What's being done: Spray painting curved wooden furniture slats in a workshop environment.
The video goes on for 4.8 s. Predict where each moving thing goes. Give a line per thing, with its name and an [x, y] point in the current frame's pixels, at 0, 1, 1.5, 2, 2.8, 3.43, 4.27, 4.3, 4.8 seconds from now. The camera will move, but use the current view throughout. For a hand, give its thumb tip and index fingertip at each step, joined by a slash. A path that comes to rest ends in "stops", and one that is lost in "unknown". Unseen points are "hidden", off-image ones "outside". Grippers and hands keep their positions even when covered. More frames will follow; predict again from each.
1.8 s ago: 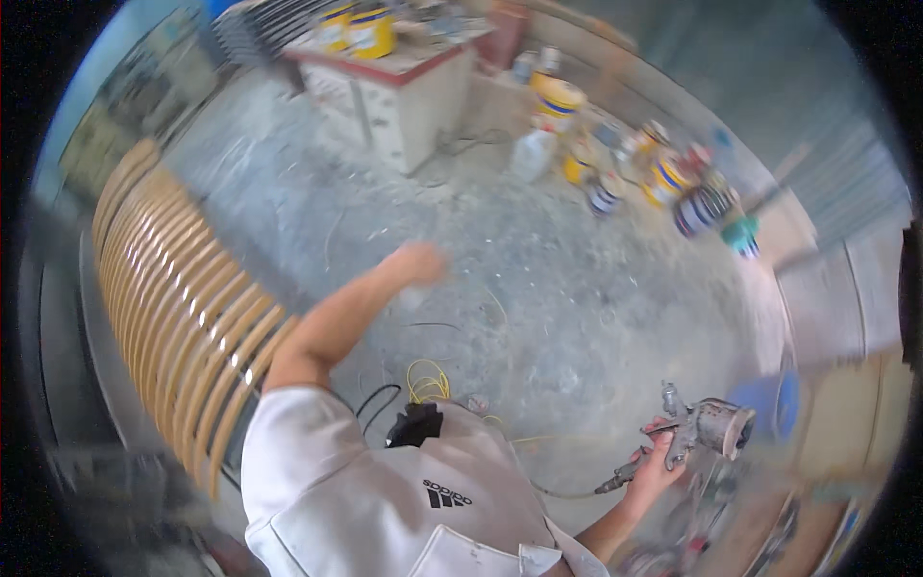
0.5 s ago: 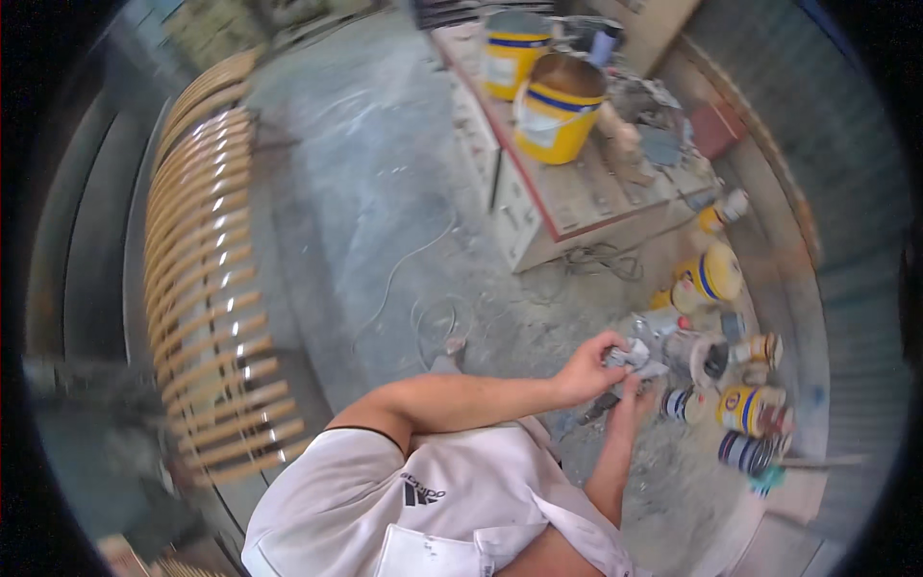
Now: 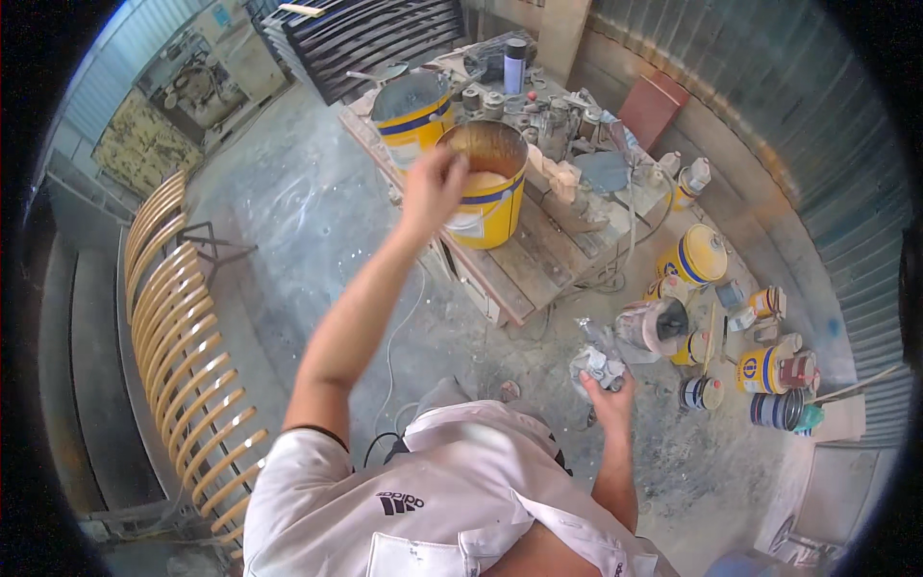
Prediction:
metal spray gun with cup: [620, 346] [526, 366] [457, 323] [431, 323] [427, 342] [427, 349] stops
yellow bucket of tan varnish: [480, 188] [507, 201] [529, 215] [507, 234] [491, 241] [481, 249] [473, 251] stops
left hand: [466, 167]/[461, 171] [482, 150]/[492, 157] [497, 159]/[516, 166] [471, 180]/[497, 171] [445, 221]/[467, 200] [432, 242]/[454, 221] [429, 253]/[449, 229] stops
right hand: [586, 372]/[599, 360] [480, 378]/[499, 377] [419, 344]/[438, 347] [392, 335]/[412, 341] [392, 351]/[412, 357] [396, 353]/[414, 357] stops

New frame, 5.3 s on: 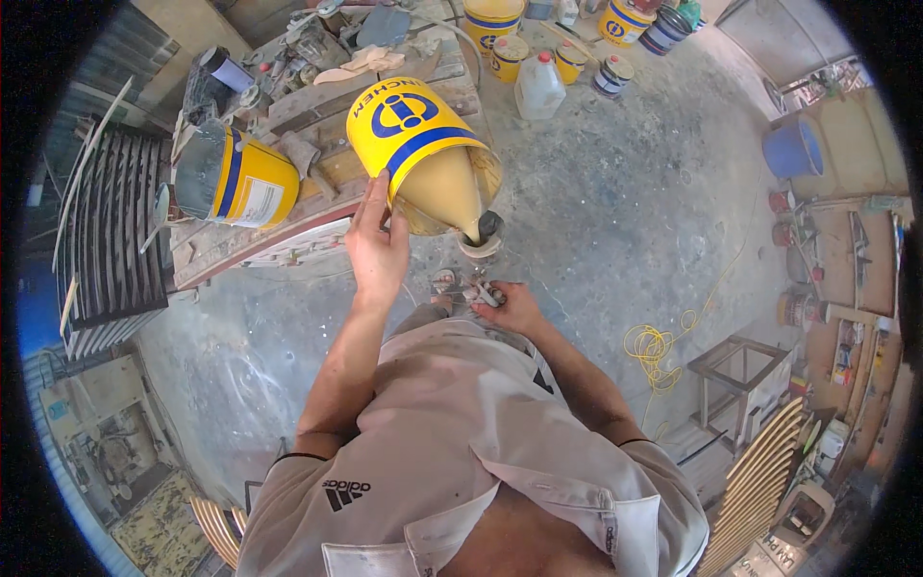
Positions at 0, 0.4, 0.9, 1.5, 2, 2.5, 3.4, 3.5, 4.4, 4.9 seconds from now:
metal spray gun with cup: [480, 273] [475, 258] [462, 212] [532, 235] [626, 207] [745, 257] [807, 384] [808, 398] [807, 488] [768, 535]
yellow bucket of tan varnish: [421, 154] [409, 142] [360, 102] [365, 122] [372, 127] [390, 141] [426, 173] stops
spray gun air hose: hidden hidden hidden hidden hidden hidden hidden hidden [773, 452] [745, 505]
left hand: [395, 213]/[383, 177] [357, 184]/[348, 154] [297, 112]/[313, 100] [298, 116]/[311, 113] [332, 68]/[333, 79] [728, 250]/[725, 266] [753, 355]/[750, 364] [747, 370]/[741, 374] [761, 385]/[758, 382] [743, 443]/[740, 441]
right hand: [475, 309]/[486, 293] [465, 299]/[477, 282] [443, 257]/[460, 241] [501, 268]/[511, 264] [595, 236]/[609, 232] [729, 270]/[732, 275] [801, 370]/[800, 376] [805, 382]/[804, 387] [806, 482]/[805, 485] [768, 527]/[767, 529]

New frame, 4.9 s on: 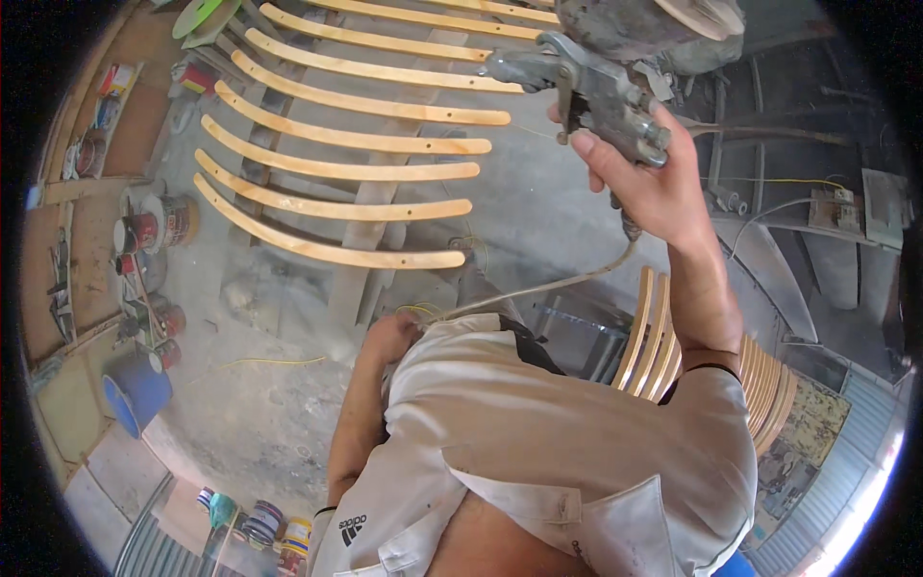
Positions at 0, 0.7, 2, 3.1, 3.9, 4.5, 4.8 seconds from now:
metal spray gun with cup: [606, 79] [672, 23] outside outside outside outside outside
spray gun air hose: [537, 288] [612, 186] outside outside [637, 30] outside outside
left hand: [416, 330]/[417, 323] [501, 248]/[502, 247] [587, 69]/[578, 82] [640, 109]/[640, 119] [693, 105]/[694, 110] [722, 94]/[730, 105] [704, 47]/[712, 58]
right hand: [575, 143]/[578, 111] [663, 64]/[658, 44] outside outside outside outside outside

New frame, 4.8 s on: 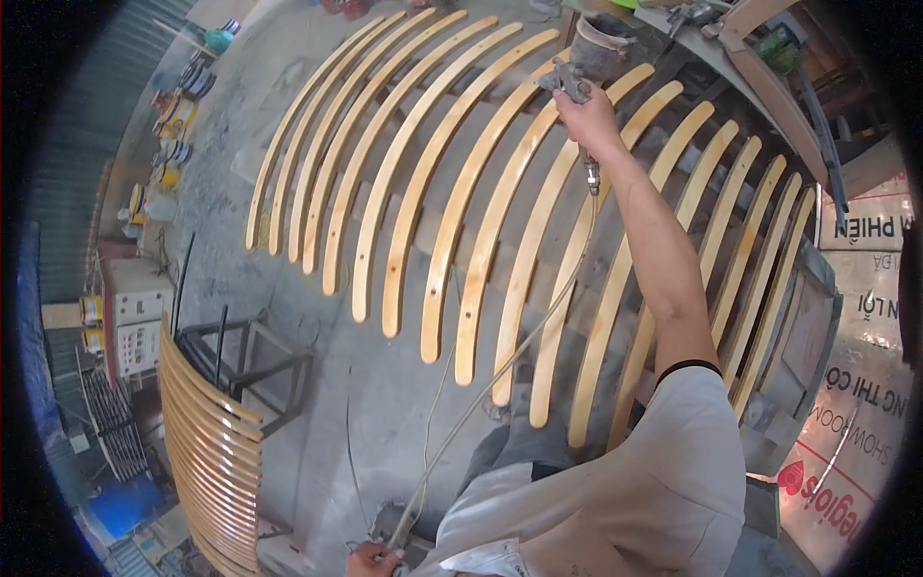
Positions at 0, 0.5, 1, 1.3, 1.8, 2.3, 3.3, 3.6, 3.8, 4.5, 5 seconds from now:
metal spray gun with cup: [580, 72] [648, 43] [617, 149] [565, 286] [458, 361] [463, 153] [542, 19] [483, 65] [441, 116] [387, 308] [477, 103]
spray gun air hose: [502, 375] [519, 306] [506, 430] [497, 486] [455, 489] [433, 426] [430, 271] [405, 344] [385, 396] [379, 464] [384, 391]
left hand: [397, 550]/[390, 555] [400, 527]/[397, 514] [373, 541]/[369, 539] [381, 548]/[378, 545] [387, 552]/[385, 549] [365, 552]/[362, 551] [334, 495]/[334, 481] [320, 515]/[321, 509] [319, 523]/[317, 518] [328, 526]/[326, 523] [328, 511]/[327, 507]
right hand: [555, 93]/[559, 87] [621, 54]/[630, 52] [599, 175]/[602, 182] [552, 327]/[560, 323] [458, 405]/[466, 385] [449, 193]/[454, 186] [527, 38]/[533, 38] [467, 91]/[474, 94] [430, 149]/[438, 154] [395, 350]/[403, 337] [454, 145]/[461, 138]

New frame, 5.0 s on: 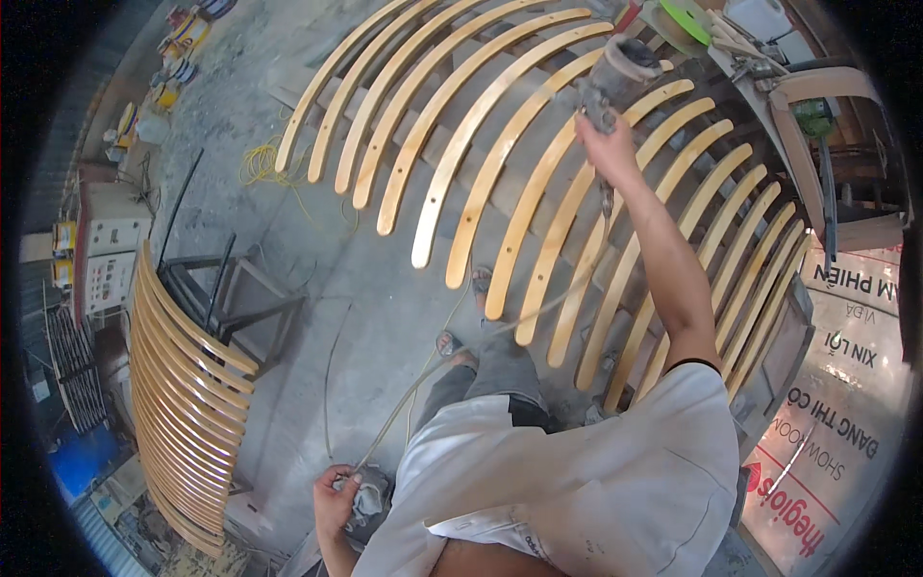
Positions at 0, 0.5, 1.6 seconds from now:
metal spray gun with cup: [606, 92] [516, 53] [574, 24]
spray gun air hose: [473, 343] [472, 277] [458, 232]
left hand: [357, 479]/[354, 475] [353, 465]/[348, 462] [325, 454]/[321, 444]
right hand: [576, 120]/[577, 115] [506, 74]/[509, 74] [549, 40]/[552, 47]

